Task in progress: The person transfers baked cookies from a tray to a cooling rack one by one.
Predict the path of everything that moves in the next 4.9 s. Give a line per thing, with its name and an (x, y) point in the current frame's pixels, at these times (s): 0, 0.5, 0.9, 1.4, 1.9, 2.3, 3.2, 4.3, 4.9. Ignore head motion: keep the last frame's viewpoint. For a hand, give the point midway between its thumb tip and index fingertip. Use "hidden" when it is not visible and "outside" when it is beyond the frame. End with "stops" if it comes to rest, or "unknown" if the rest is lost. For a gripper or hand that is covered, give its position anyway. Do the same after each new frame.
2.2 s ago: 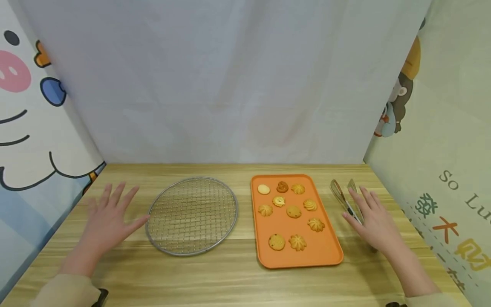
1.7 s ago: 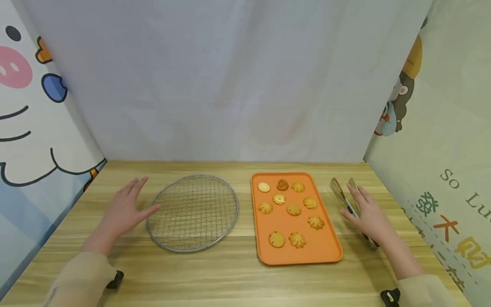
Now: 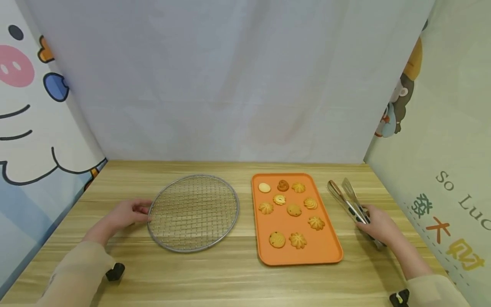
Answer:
metal tongs: (351, 206) (348, 200) (343, 190) (339, 184) (325, 188) (309, 198) (295, 209) stops
right hand: (349, 210) (352, 209) (346, 198) (341, 193) (328, 195) (315, 202) (302, 211) stops

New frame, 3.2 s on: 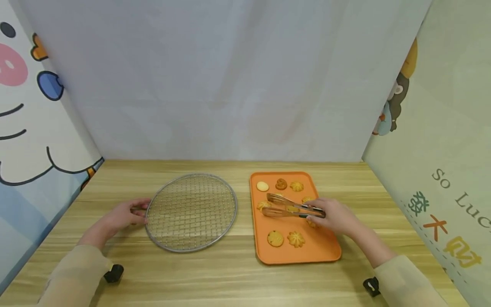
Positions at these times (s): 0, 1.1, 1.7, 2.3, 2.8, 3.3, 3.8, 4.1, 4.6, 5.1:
metal tongs: (293, 208) (291, 207) (292, 208) (294, 205) (290, 200) (270, 192) (240, 186) (225, 186) (208, 185) (200, 194)
ridged star-shaped cookie: (264, 206) (264, 206) (266, 203) (270, 201) (265, 196) (244, 189) (214, 184) (199, 184) (184, 183) (177, 195)
right hand: (300, 209) (297, 207) (298, 208) (300, 206) (297, 202) (278, 194) (252, 187) (239, 186) (222, 186) (213, 193)

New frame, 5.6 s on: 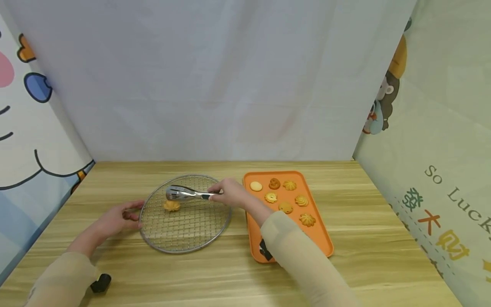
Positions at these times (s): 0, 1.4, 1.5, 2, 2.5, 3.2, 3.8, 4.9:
metal tongs: (194, 194) (205, 186) (207, 185) (222, 180) (246, 172) (284, 175) (300, 196) (300, 231)
right hand: (207, 193) (219, 186) (221, 185) (233, 181) (254, 174) (289, 178) (305, 199) (304, 228)

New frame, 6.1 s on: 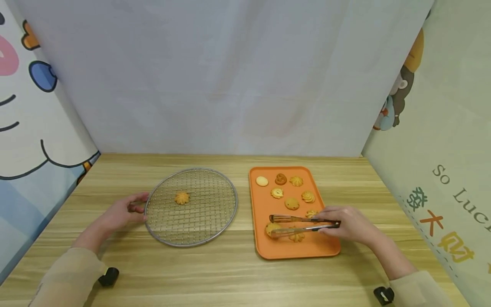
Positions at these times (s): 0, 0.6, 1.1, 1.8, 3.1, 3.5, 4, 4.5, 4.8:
metal tongs: (305, 224) (297, 208) (279, 195) (253, 192) (221, 182) (217, 181) (216, 182) (217, 181) (221, 177)
round chocolate chip cookie: (273, 229) (265, 212) (248, 199) (225, 195) (201, 184) (198, 183) (197, 185) stops
right hand: (309, 221) (302, 206) (285, 195) (262, 191) (231, 182) (227, 181) (226, 183) (227, 180) (231, 177)

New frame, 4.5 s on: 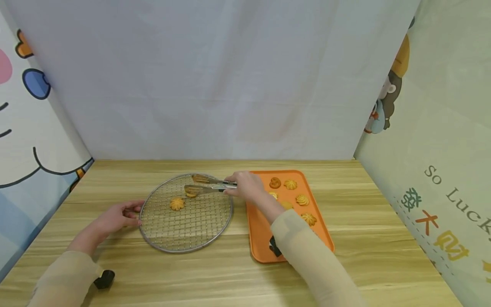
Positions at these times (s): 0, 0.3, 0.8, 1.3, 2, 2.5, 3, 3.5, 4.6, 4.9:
metal tongs: (213, 185) (216, 181) (227, 175) (244, 166) (272, 164) (293, 167) (310, 182) (317, 204) (319, 230) (319, 229)
right hand: (222, 185) (226, 181) (237, 175) (253, 169) (278, 167) (299, 172) (314, 185) (319, 205) (320, 226) (319, 226)

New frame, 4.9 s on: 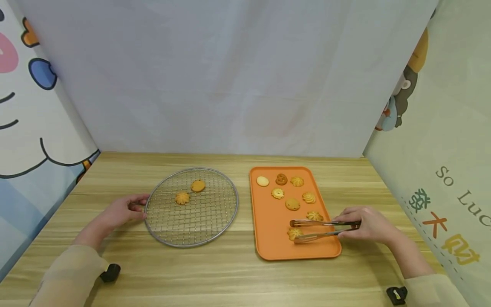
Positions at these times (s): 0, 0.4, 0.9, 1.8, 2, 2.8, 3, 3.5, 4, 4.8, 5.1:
metal tongs: (326, 229) (326, 228) (325, 225) (318, 203) (315, 196) (296, 175) (290, 172) (267, 167) (245, 170) (224, 182) (221, 189)
ridged star-shaped cookie: (295, 234) (294, 233) (293, 230) (285, 207) (281, 199) (262, 177) (256, 174) (235, 170) (217, 172) (201, 183) (199, 192)
right hand: (327, 225) (327, 224) (327, 222) (321, 202) (318, 195) (302, 177) (296, 173) (276, 169) (255, 172) (234, 183) (231, 188)

